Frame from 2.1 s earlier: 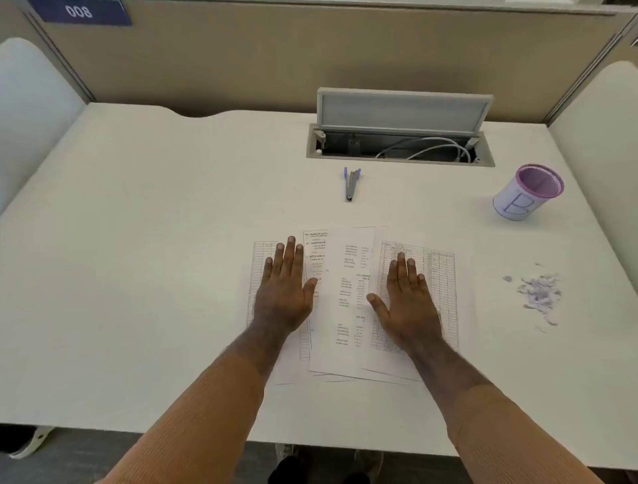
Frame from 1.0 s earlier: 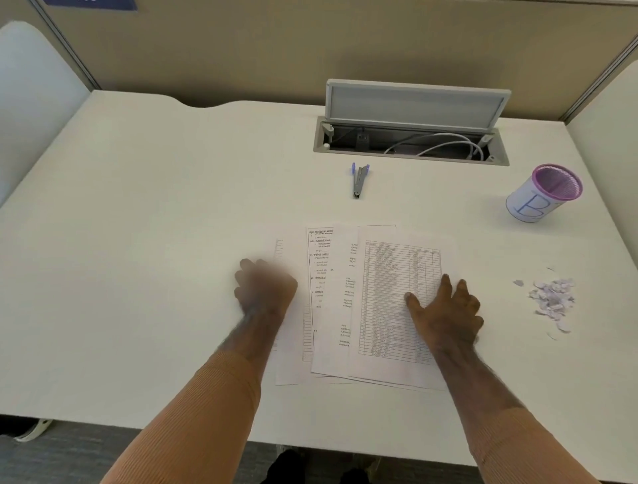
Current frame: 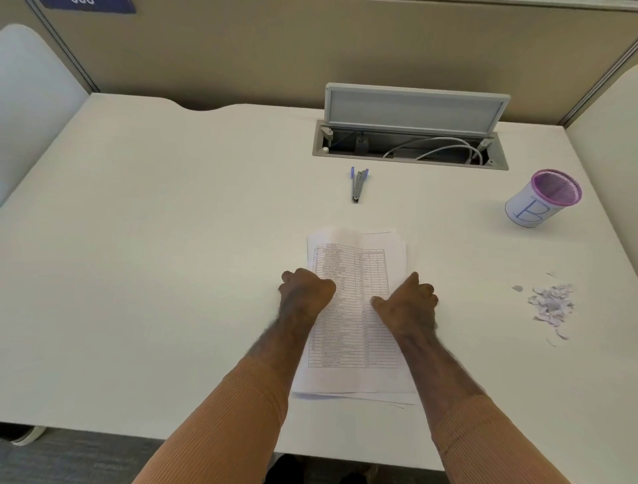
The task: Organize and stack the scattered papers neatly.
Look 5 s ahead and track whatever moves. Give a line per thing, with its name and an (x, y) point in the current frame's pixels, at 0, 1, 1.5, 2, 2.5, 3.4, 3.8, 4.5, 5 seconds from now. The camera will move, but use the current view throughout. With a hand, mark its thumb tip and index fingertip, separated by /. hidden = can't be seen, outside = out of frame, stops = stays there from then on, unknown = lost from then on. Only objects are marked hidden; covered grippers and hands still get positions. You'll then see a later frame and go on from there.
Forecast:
stack of printed papers: (356, 313) (357, 314) (359, 310) (348, 260) (348, 228) (353, 226) (350, 227) (342, 220) (338, 211)
left hand: (325, 285)/(314, 289) (319, 289)/(311, 286) (314, 287)/(311, 286) (299, 240)/(300, 227) (296, 215)/(302, 199) (301, 223)/(305, 209) (297, 222)/(303, 211) (289, 216)/(297, 208) (294, 235)/(297, 226)
right hand: (373, 298)/(416, 279) (377, 292)/(394, 281) (384, 291)/(386, 282) (382, 252)/(381, 237) (386, 234)/(391, 216) (386, 232)/(392, 216) (381, 232)/(388, 216) (387, 231)/(384, 230) (392, 242)/(395, 223)

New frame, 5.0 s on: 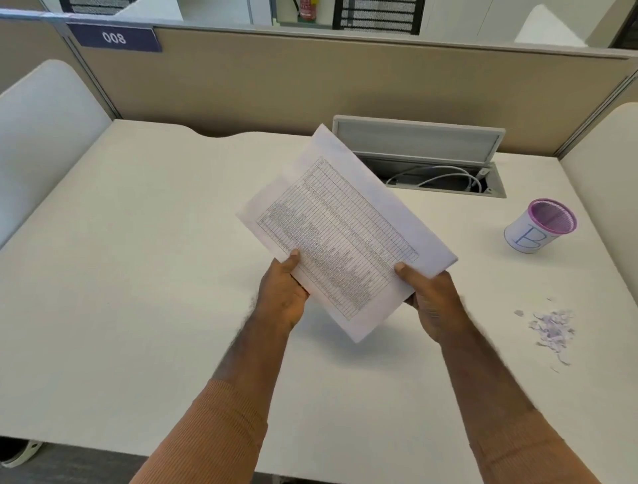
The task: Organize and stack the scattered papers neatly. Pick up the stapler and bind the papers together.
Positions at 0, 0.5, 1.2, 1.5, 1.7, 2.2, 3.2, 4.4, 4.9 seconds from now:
stack of printed papers: (345, 236) (356, 268) (354, 265) (353, 267) (355, 269) (362, 253) (310, 290) (283, 308) (282, 303)
blue and silver stapler: (361, 206) (361, 206) (361, 206) (361, 206) (361, 206) (361, 206) (361, 206) (359, 201) (376, 213)
left hand: (303, 257)/(305, 249) (281, 245)/(284, 230) (284, 259)/(288, 243) (284, 259)/(289, 245) (282, 247)/(287, 239) (301, 248)/(314, 243) (267, 263)/(277, 258) (238, 286)/(251, 278) (236, 279)/(250, 271)
right hand: (397, 266)/(399, 248) (423, 266)/(421, 253) (405, 279)/(413, 266) (406, 280)/(411, 271) (408, 274)/(413, 265) (400, 292)/(406, 275) (396, 258)/(382, 265) (363, 214)/(370, 207) (377, 234)/(367, 220)

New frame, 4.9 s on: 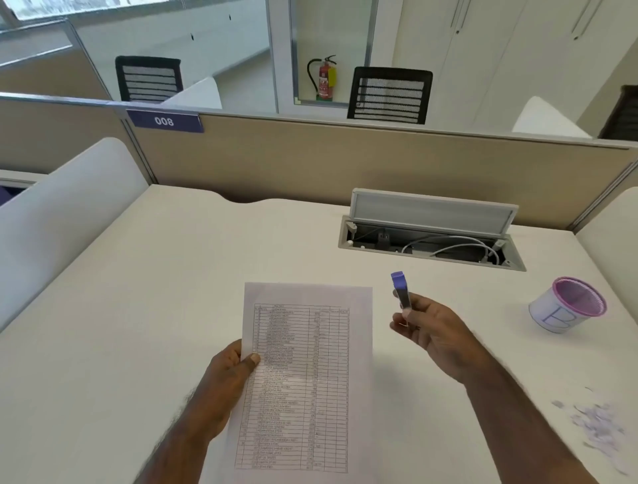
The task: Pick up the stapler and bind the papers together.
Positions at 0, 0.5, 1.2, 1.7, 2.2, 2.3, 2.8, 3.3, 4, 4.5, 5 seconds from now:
stack of printed papers: (303, 384) (336, 390) (357, 410) (357, 420) (357, 423) (357, 421) (362, 421) (362, 424) (353, 425) (324, 406) (313, 380)
blue and silver stapler: (402, 293) (447, 335) (402, 294) (410, 300) (410, 303) (410, 307) (387, 322) (381, 323) (377, 315) (405, 294) (398, 296)
left hand: (257, 356)/(271, 347) (291, 351)/(303, 344) (322, 362)/(336, 361) (329, 362)/(336, 369) (326, 363)/(330, 374) (326, 363)/(329, 374) (330, 362)/(332, 373) (330, 365)/(334, 373) (324, 367)/(330, 374) (289, 363)/(302, 362) (266, 351)/(279, 342)
right hand: (403, 313)/(391, 298) (433, 334)/(422, 319) (390, 314)/(383, 282) (401, 313)/(390, 291) (405, 317)/(397, 300) (405, 322)/(395, 305) (379, 331)/(382, 320) (372, 327)/(377, 321) (372, 322)/(375, 317) (387, 289)/(402, 284) (399, 299)/(406, 298)

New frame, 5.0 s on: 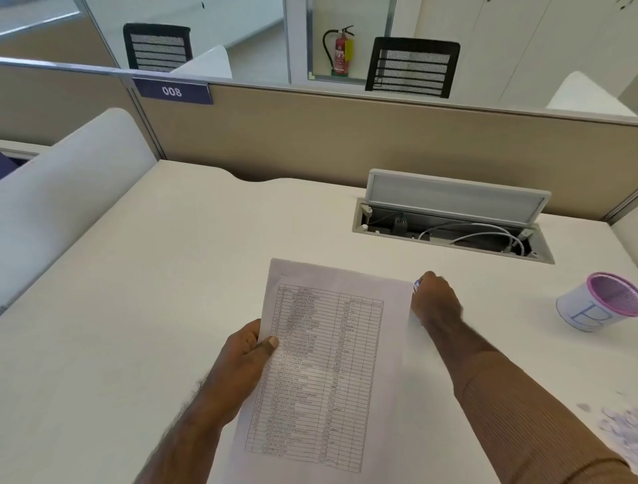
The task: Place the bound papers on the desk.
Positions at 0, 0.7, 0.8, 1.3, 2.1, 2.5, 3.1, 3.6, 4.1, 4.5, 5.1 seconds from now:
stack of printed papers: (324, 371) (337, 372) (346, 377) (420, 369) (415, 416) (573, 394) hidden hidden hidden (471, 396) (349, 368)
left hand: (275, 339)/(290, 330) (277, 329)/(293, 317) (285, 327)/(300, 314) (322, 309)/(308, 273) (324, 317)/(337, 301) (285, 178)/(234, 77) (507, 210)/(492, 189) (573, 236)/(498, 235) (492, 223)/(463, 143) (491, 445)/(406, 320) (310, 328)/(318, 303)
right hand: (417, 289)/(424, 288) (453, 291)/(399, 299) (436, 334)/(399, 320) (456, 341)/(444, 347) (510, 258)/(484, 220) (535, 239)/(487, 230) (607, 207)/(524, 220) (622, 239)/(562, 238) (579, 214)/(562, 239) (433, 294)/(435, 316) (413, 313)/(416, 290)

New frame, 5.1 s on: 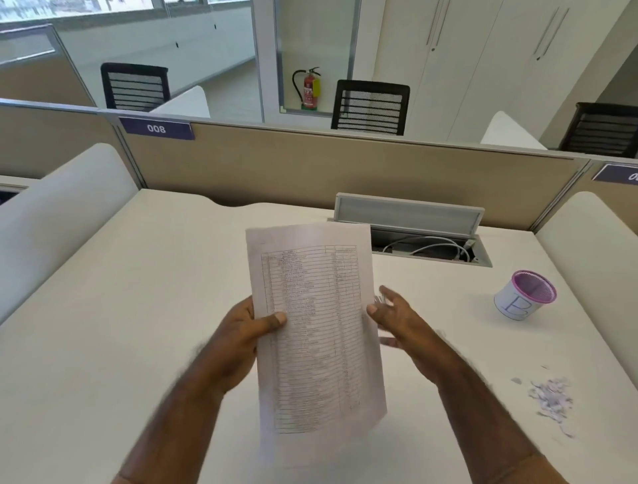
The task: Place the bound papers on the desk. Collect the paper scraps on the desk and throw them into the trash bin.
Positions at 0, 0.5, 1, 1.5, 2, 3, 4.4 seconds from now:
stack of printed papers: (317, 337) (293, 327) (274, 312) (271, 314) (272, 316) (258, 306) (258, 306)
left hand: (288, 318)/(294, 300) (247, 302)/(253, 300) (234, 290)/(239, 287) (240, 285)/(235, 282) (230, 285)/(226, 278) (437, 369)/(423, 328) (549, 407)/(541, 400)
right hand: (368, 302)/(373, 288) (338, 318)/(333, 316) (306, 303)/(305, 305) (301, 302)/(308, 301) (303, 305)/(319, 296) (461, 394)/(480, 366) (558, 427)/(556, 379)

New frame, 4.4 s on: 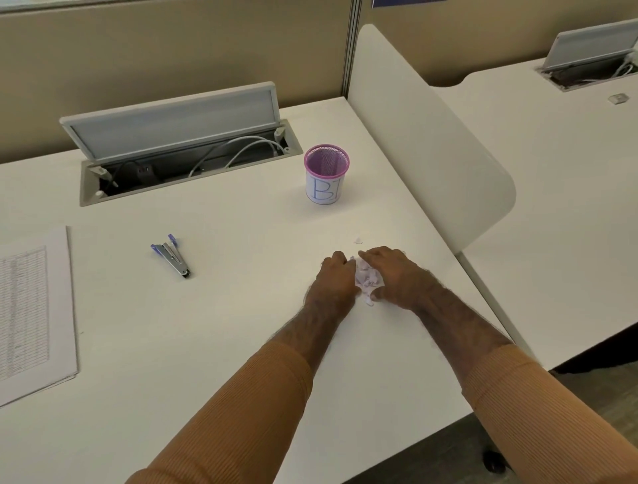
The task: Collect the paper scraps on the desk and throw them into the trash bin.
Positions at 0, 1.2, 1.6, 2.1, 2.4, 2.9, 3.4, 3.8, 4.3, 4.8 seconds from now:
paper scraps: (368, 276) (353, 259) (344, 172) (328, 152) (326, 154) (368, 272) (368, 272) (368, 272) (368, 282) (362, 277)
left hand: (358, 282)/(354, 277) (340, 261)/(339, 261) (325, 173)/(323, 175) (328, 156)/(319, 157) (325, 159)/(323, 147) (318, 156)/(323, 129) (318, 161)/(318, 131) (314, 204)/(325, 192) (352, 294)/(347, 262) (340, 261)/(338, 260)
right hand: (368, 297)/(364, 251) (355, 248)/(366, 270) (343, 174)/(349, 185) (327, 157)/(335, 160) (324, 156)/(330, 156) (337, 149)/(331, 147) (332, 148)/(332, 143) (381, 206)/(377, 199) (362, 308)/(367, 262) (368, 283)/(367, 286)

